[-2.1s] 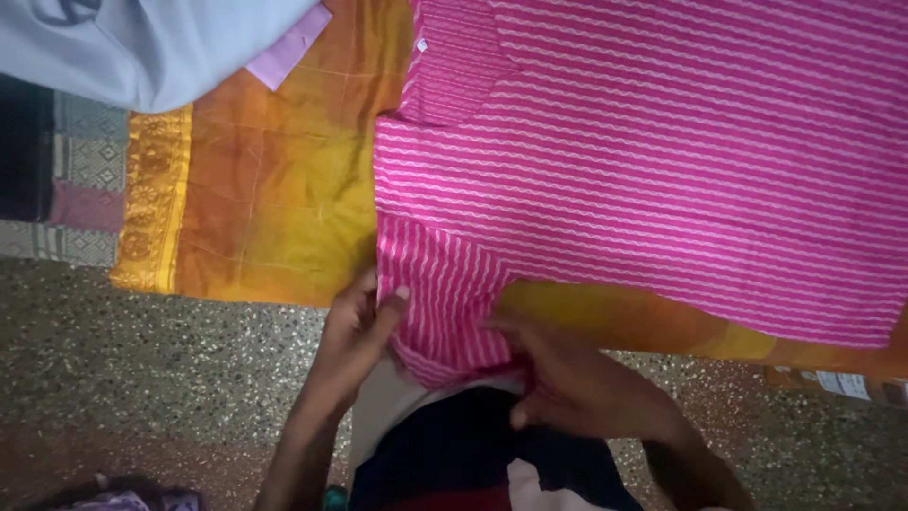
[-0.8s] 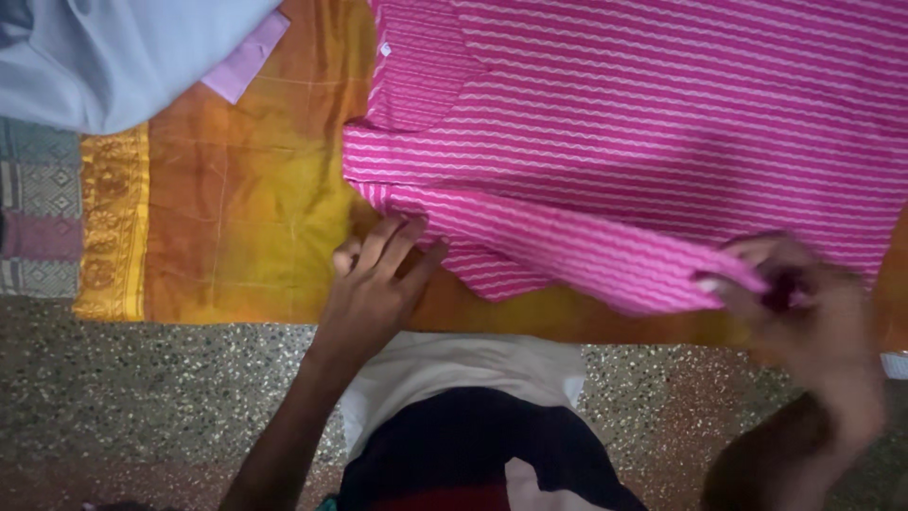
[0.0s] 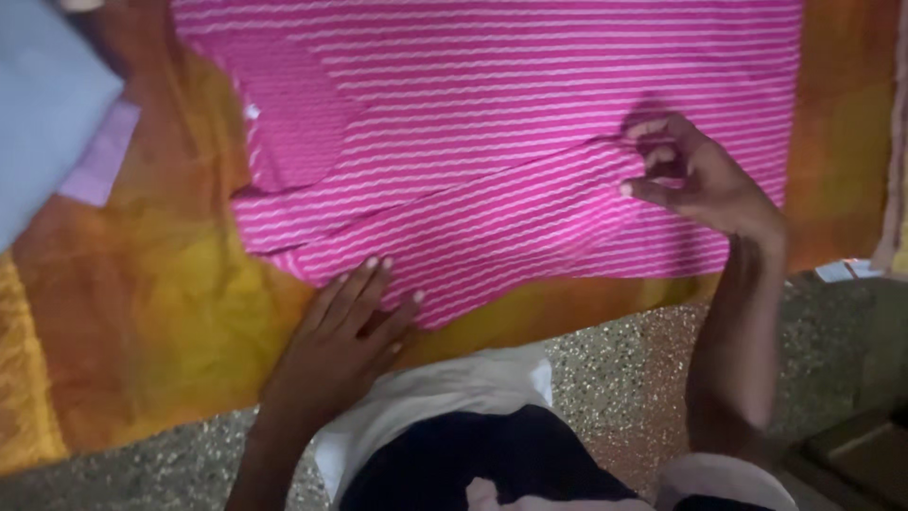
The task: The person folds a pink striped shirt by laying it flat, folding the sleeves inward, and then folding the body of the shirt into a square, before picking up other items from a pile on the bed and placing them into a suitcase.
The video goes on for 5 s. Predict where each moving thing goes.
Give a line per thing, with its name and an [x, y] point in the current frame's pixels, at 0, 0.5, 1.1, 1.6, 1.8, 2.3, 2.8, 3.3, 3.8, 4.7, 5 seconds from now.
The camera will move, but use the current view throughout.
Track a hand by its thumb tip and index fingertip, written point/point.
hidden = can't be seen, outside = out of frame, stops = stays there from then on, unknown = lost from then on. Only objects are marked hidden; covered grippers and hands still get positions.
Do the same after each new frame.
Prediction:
pink striped shirt: [532, 121] [542, 111] [560, 98] [560, 98] [554, 100] [538, 95] [552, 119] [550, 107] [521, 128] [512, 127] [513, 129]
left hand: [403, 348]/[416, 296] [403, 351]/[411, 295] [324, 75]/[312, 29] [388, 43]/outside [387, 39]/outside [380, 40]/outside [374, 29]/outside [361, 16]/outside outside outside outside
right hand: [631, 193]/[626, 143] [652, 174]/[660, 137] [588, 109]/[588, 69] outside outside outside outside outside outside outside outside

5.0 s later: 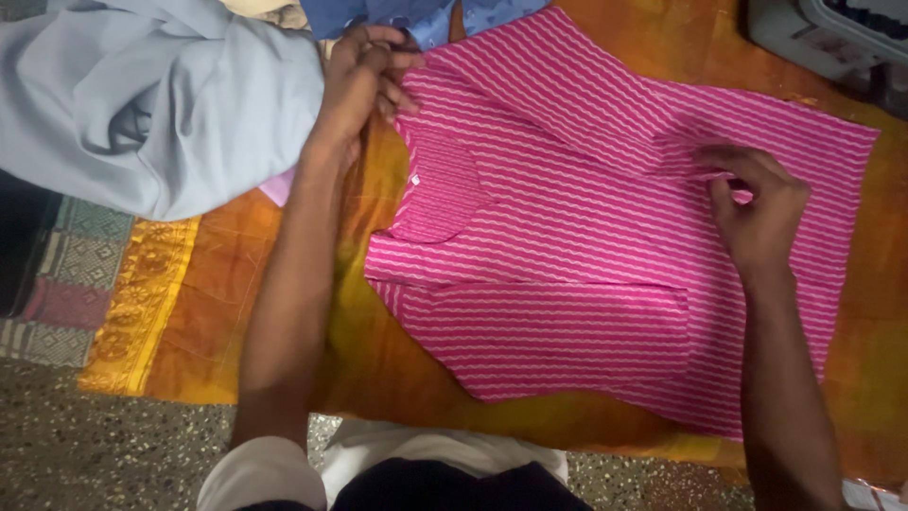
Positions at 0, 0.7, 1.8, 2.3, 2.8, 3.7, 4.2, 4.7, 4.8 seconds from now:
pink striped shirt: [610, 234] [618, 224] [630, 223] [630, 223] [615, 225] [613, 226] [590, 219] [609, 222] [604, 223]
left hand: [379, 52]/[398, 42] [401, 58]/[416, 50] [508, 120]/[516, 54] [503, 74]/[513, 31] [534, 30]/[519, 6] [509, 21]/outside [473, 43]/[464, 30] [492, 57]/[490, 39] [488, 64]/[477, 46]
right hand: [719, 173]/[704, 159] [740, 172]/[729, 156] [722, 198]/[752, 157] [833, 273]/[856, 258] [819, 290]/[857, 275] [813, 290]/[851, 277] [789, 178]/[831, 142] [721, 142]/[750, 97] [715, 146]/[746, 118]

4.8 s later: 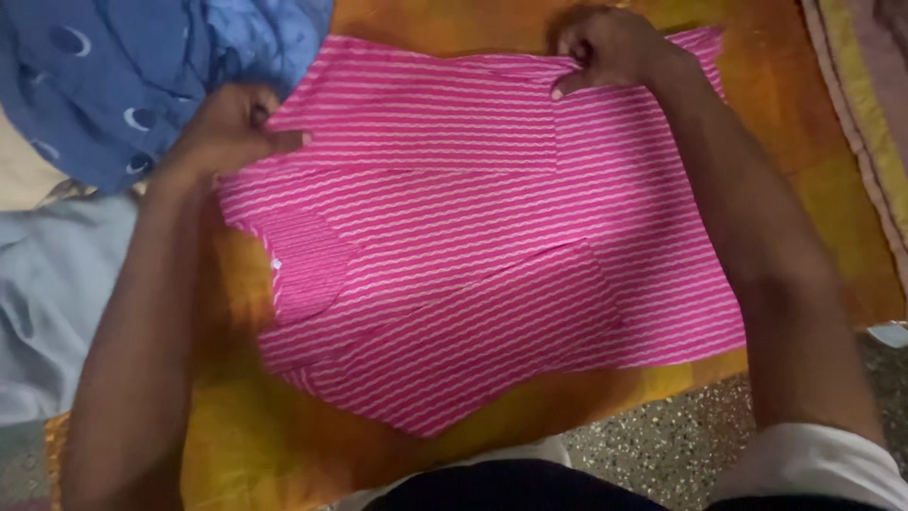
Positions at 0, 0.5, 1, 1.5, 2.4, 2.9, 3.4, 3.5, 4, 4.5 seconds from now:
pink striped shirt: [497, 220] [494, 221] [508, 217] [496, 225] [509, 227] [509, 227] [529, 233] [537, 240] [571, 268] [542, 215]
left hand: [305, 142]/[286, 131] [296, 144]/[283, 126] [275, 149]/[254, 142] [302, 437]/[325, 401] [313, 378]/[338, 345] [331, 381]/[354, 356] [335, 399]/[357, 368] [335, 407]/[358, 372] [331, 437]/[348, 386] [261, 242]/[299, 210]
right hand: [556, 101]/[571, 62] [624, 72]/[618, 60] [727, 39]/[732, 16] [642, 332]/[632, 276] [731, 320]/[714, 298] [751, 311]/[740, 295] [805, 300]/[808, 296] [811, 304]/[823, 301] [869, 345]/[877, 340] [838, 134]/[834, 126]

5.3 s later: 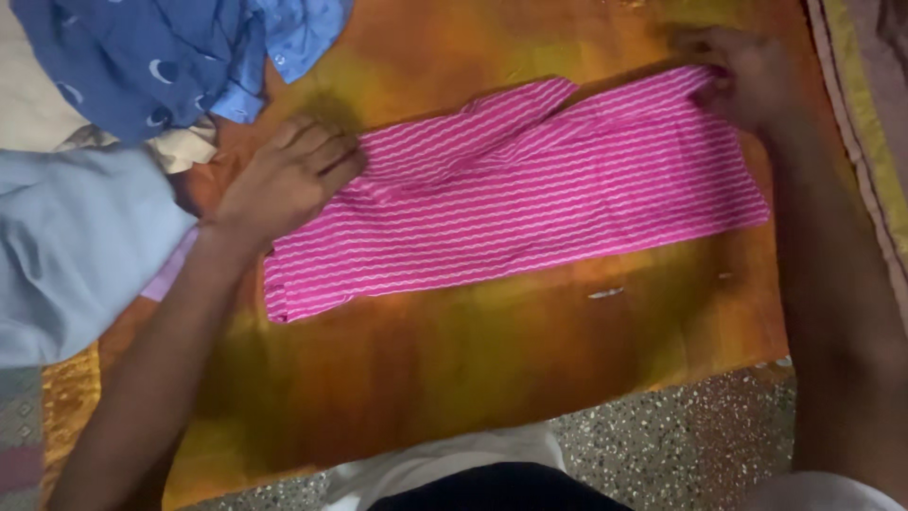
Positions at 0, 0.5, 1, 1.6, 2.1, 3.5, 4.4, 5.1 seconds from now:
pink striped shirt: [518, 199] [515, 215] [514, 225] [497, 221] [530, 232] [517, 236] [521, 241] [522, 223]
left hand: [336, 173]/[356, 156] [343, 206]/[364, 190] [363, 327]/[389, 311] [352, 332]/[373, 308] [337, 355]/[336, 339] [306, 336]/[298, 319] [316, 328]/[310, 312] [324, 275]/[296, 248]
right hand: [694, 86]/[691, 50] [777, 92]/[747, 93] [750, 238]/[720, 224] [618, 246]/[613, 199] [570, 224]/[576, 184] [677, 244]/[709, 221] [762, 206]/[770, 209] [626, 188]/[630, 148]

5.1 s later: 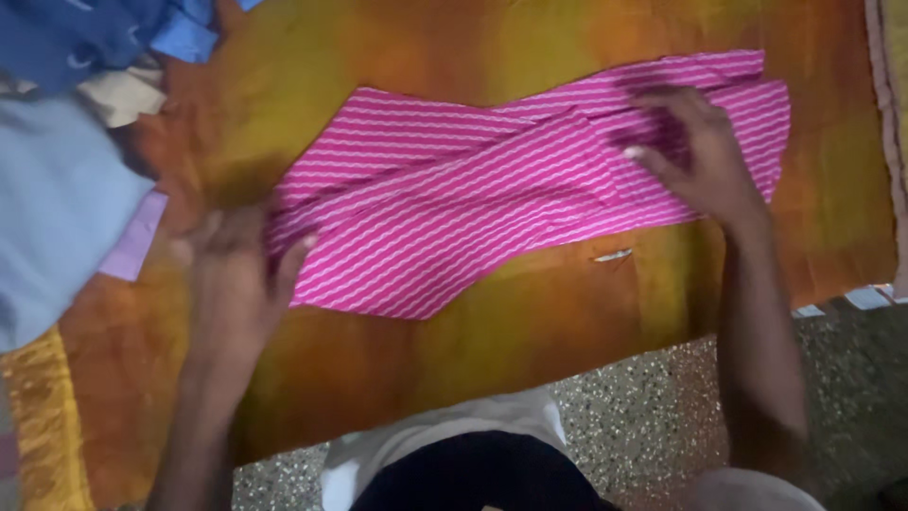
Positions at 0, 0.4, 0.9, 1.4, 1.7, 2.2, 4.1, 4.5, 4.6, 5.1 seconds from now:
pink striped shirt: [525, 182] [523, 180] [519, 173] [537, 254] [512, 254] [530, 249] [519, 253] [540, 235] [538, 231] [510, 253]
left hand: [308, 236]/[274, 205] [346, 247]/[321, 214] [320, 276]/[335, 242] [352, 425]/[369, 388] [351, 455]/[356, 412] [273, 182]/[238, 166] [248, 246]/[220, 218] [279, 282]/[270, 258] [283, 285]/[280, 265] [251, 292]/[250, 284]
right hand: [635, 146]/[643, 101] [584, 163]/[606, 142] [677, 151]/[688, 136] [638, 314]/[631, 306] [645, 322]/[649, 309] [679, 251]/[682, 238] unknown

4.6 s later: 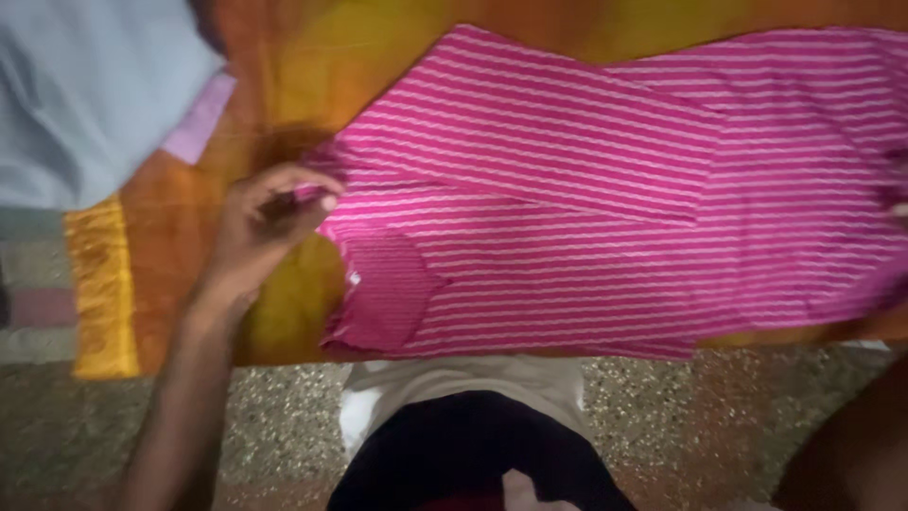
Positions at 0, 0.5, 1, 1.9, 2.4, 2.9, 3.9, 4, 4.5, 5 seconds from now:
pink striped shirt: [610, 213] [570, 228] [579, 229] [603, 224] [597, 250] [599, 256] [623, 237] [623, 237] [618, 246] [643, 235]
left hand: [334, 210]/[335, 189] [295, 209]/[296, 200] [308, 203]/[314, 187] [344, 221]/[349, 184] [314, 225]/[327, 220] [329, 190]/[328, 183] [297, 238]/[301, 261] [316, 262]/[323, 281] [383, 291]/[362, 246] [399, 251]/[374, 204]
right hand: [822, 203]/[832, 163] [842, 180]/[858, 150] [857, 173]/[868, 145] [885, 196]/[895, 169] outside outside [518, 353]/[510, 266] [510, 353]/[509, 267] [456, 291]/[466, 234] [623, 246]/[623, 210]

